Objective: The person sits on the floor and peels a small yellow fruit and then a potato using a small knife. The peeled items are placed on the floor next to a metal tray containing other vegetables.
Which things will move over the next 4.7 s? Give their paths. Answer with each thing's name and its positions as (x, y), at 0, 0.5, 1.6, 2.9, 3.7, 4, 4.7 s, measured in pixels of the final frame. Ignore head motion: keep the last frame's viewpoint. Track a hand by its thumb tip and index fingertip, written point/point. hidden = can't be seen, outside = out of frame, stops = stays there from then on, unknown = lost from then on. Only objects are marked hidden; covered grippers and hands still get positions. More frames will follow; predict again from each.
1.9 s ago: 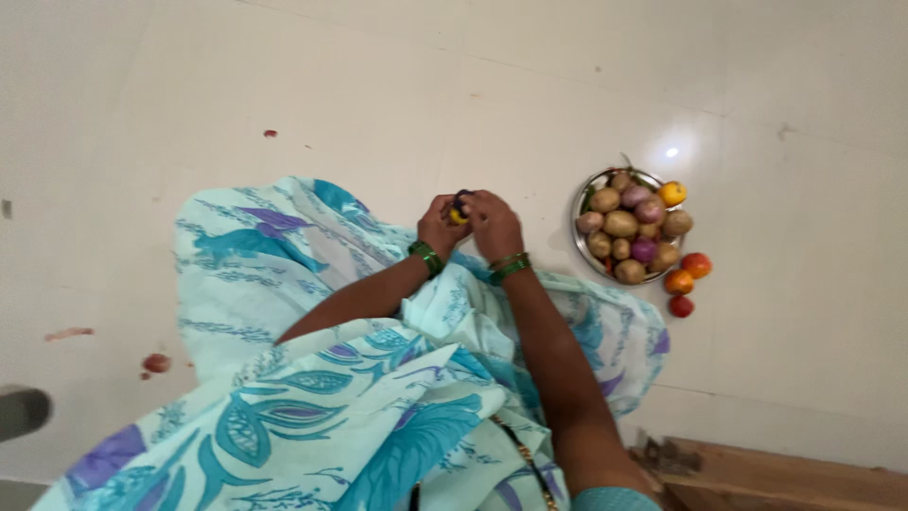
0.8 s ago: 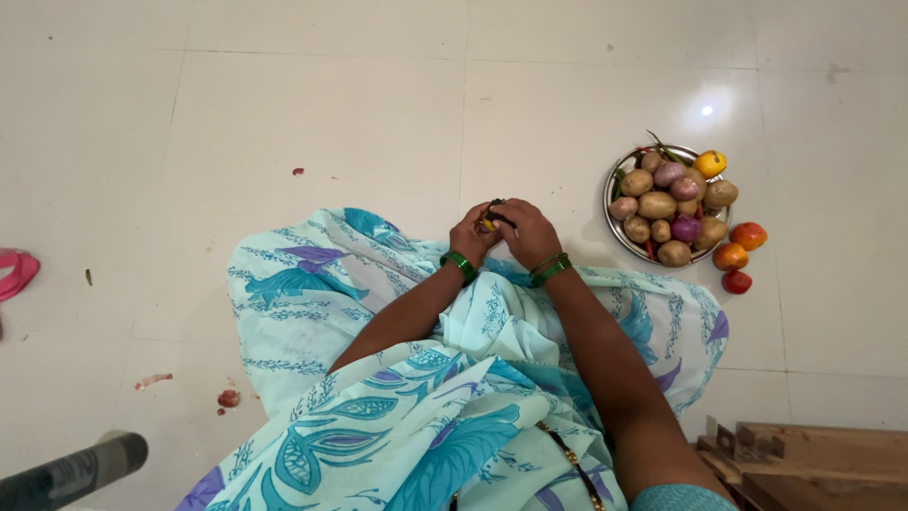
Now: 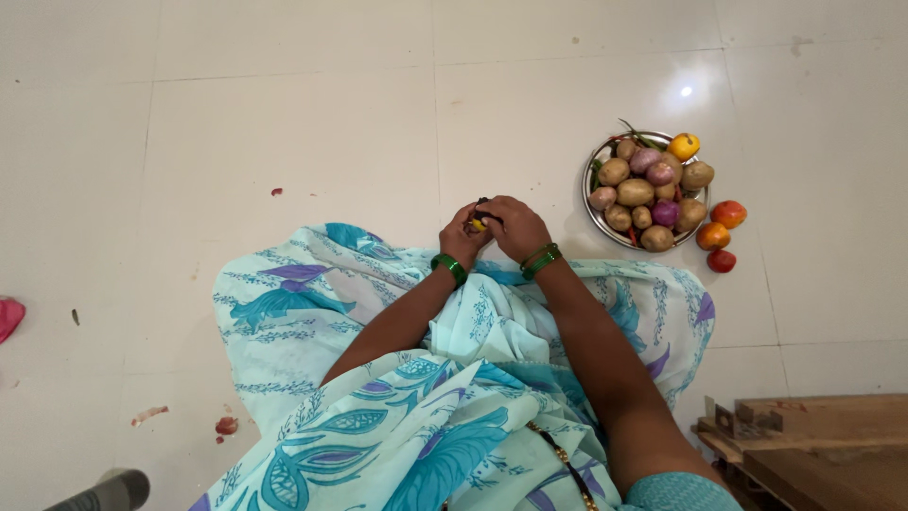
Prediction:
small black cloth-like tool: (484, 212) (492, 213) (509, 212) (501, 205) (494, 210) (488, 214) (487, 214)
right hand: (489, 221)/(482, 209) (495, 222)/(488, 209) (511, 215)/(505, 203) (499, 210)/(494, 199) (495, 217)/(488, 203) stops

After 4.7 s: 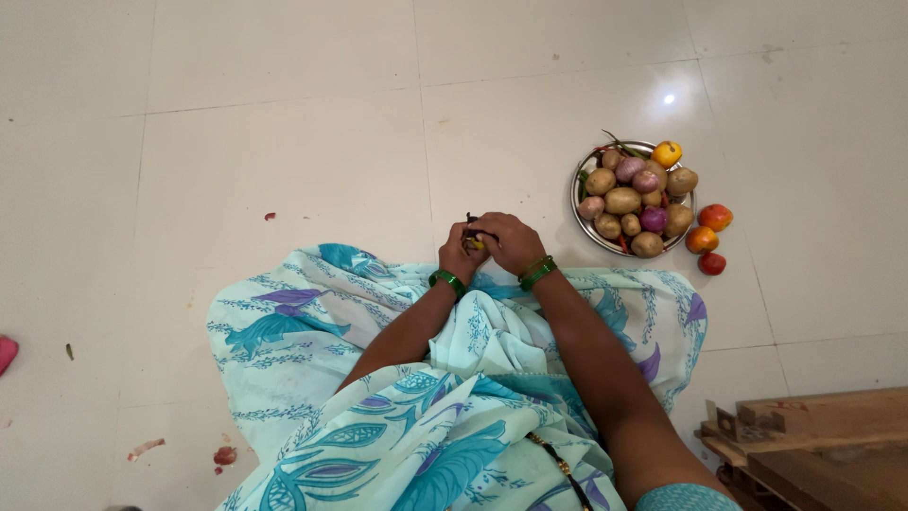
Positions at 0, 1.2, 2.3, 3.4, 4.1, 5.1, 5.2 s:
small yellow-orange fruit: (477, 241) (480, 236) (486, 232) (490, 238) stops
small black cloth-like tool: (478, 230) (491, 221) (497, 217) (498, 228) (496, 229) (491, 225) (506, 225)
left hand: (491, 244)/(474, 230) (492, 248)/(476, 228) (499, 243)/(483, 219) (497, 245)/(487, 225) stops
right hand: (482, 236)/(474, 224) (488, 222)/(483, 215) (500, 227)/(497, 207) (501, 236)/(493, 219) (504, 235)/(493, 221) (503, 239)/(490, 226) (505, 231)/(498, 217)

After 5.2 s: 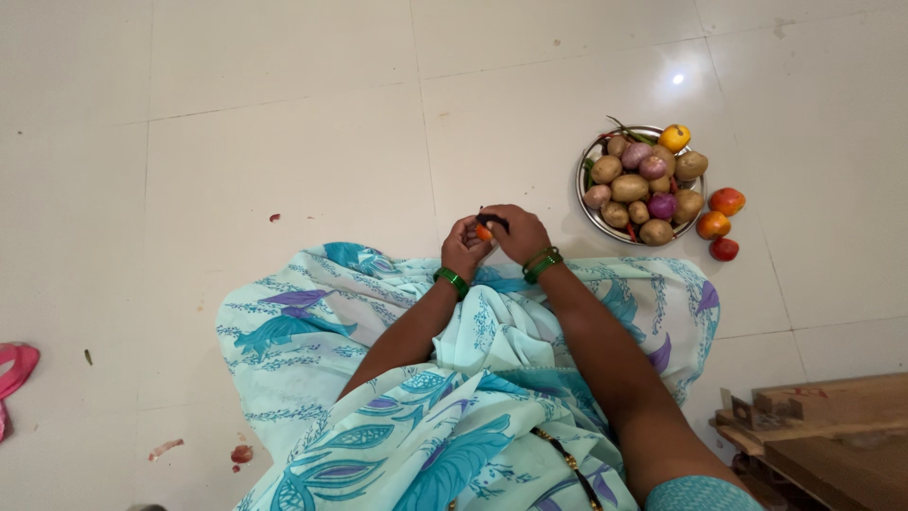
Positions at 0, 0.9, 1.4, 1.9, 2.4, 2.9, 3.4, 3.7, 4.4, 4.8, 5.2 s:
small black cloth-like tool: (492, 219) (497, 219) (482, 226) (472, 227) (484, 225) (501, 221) (492, 218) (472, 221) (488, 222) (490, 221) (499, 220)
right hand: (492, 225)/(484, 210) (491, 223)/(486, 211) (487, 231)/(477, 220) (483, 234)/(472, 227) (490, 231)/(478, 221) (497, 221)/(491, 212) (491, 223)/(483, 210) (484, 234)/(471, 224) (487, 228)/(479, 213) (488, 227)/(483, 213) (494, 220)/(489, 209)

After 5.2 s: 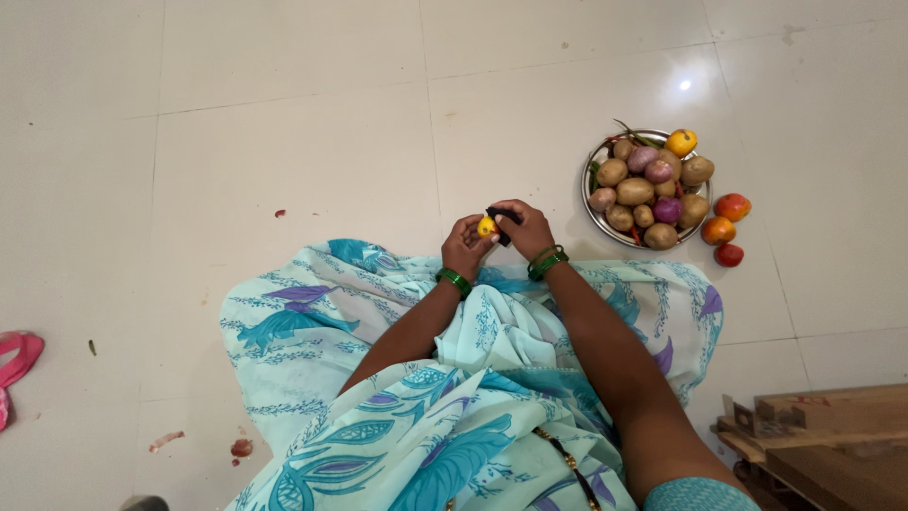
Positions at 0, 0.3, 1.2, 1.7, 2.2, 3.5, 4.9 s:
small black cloth-like tool: (504, 219) (477, 219) (485, 226) (502, 219) (502, 215) (476, 220) (477, 218)
right hand: (499, 218)/(494, 207) (488, 233)/(475, 220) (489, 233)/(480, 220) (496, 220)/(493, 211) (499, 217)/(494, 207) (488, 234)/(475, 225) (485, 231)/(474, 219)

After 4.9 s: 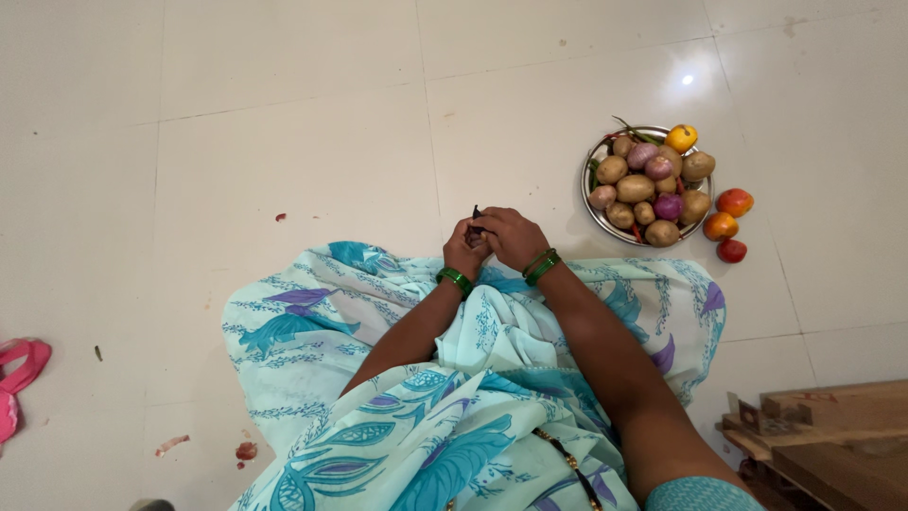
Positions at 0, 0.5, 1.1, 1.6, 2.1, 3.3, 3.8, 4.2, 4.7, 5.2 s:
small black cloth-like tool: (478, 220) (503, 222) (488, 221) (502, 223) (502, 212) (501, 213) (481, 220) (500, 214) (490, 214) (485, 217)
right hand: (487, 233)/(475, 221) (500, 217)/(496, 213) (488, 226)/(484, 211) (498, 213)/(496, 212) (499, 221)/(503, 201) (500, 215)/(503, 206) (488, 229)/(478, 213) (495, 216)/(494, 210) (490, 224)/(486, 210) (487, 225)/(480, 211)

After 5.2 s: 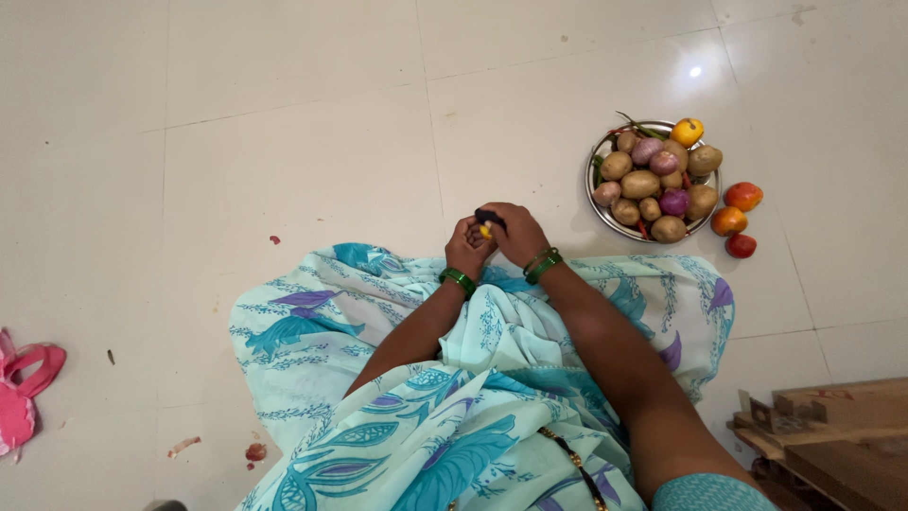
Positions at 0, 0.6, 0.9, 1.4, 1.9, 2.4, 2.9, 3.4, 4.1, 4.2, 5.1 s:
right hand: (492, 225)/(484, 210) (494, 217)/(493, 206) (496, 217)/(495, 207) (491, 227)/(482, 208) (502, 214)/(499, 211) (506, 216)/(502, 217) (506, 213)/(499, 212) stops

